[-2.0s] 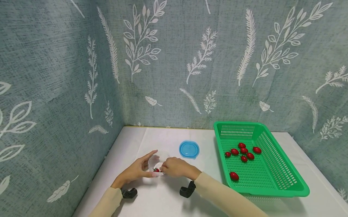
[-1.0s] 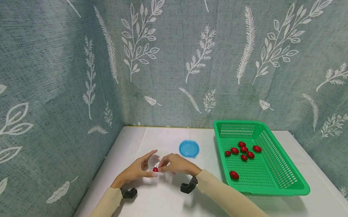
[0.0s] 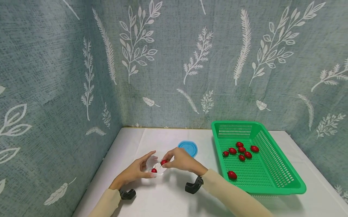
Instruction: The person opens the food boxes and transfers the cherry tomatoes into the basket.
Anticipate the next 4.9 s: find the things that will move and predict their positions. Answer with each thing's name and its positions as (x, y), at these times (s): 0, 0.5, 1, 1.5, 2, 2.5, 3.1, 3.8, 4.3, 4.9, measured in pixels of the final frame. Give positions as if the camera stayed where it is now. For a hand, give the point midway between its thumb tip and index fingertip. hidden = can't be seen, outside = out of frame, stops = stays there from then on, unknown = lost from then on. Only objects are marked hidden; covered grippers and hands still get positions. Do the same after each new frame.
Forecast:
red cherry tomato: (163, 163) (170, 156) (180, 150) (189, 147) (198, 144) (211, 142) (228, 143) (243, 145) (242, 150) (239, 154)
right hand: (158, 165) (165, 158) (174, 153) (182, 149) (192, 146) (205, 144) (222, 144) (236, 147) (236, 151) (231, 147)

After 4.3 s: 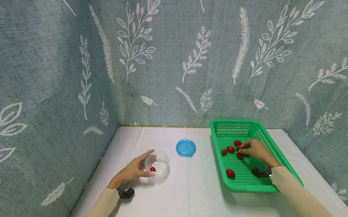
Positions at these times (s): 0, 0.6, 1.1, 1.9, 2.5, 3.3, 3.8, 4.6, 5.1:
right hand: (234, 150) (230, 145) (212, 141) (184, 146) (165, 157) (154, 166) (151, 169) stops

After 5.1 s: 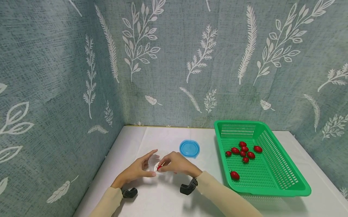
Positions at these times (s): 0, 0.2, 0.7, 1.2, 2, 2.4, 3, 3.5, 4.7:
red cherry tomato: (159, 168) (161, 166) (167, 159) (178, 151) (198, 147) (211, 146) (228, 148) (236, 152) (244, 160)
right hand: (155, 169) (157, 169) (161, 160) (173, 153) (192, 149) (205, 148) (221, 149) (230, 153) (238, 161)

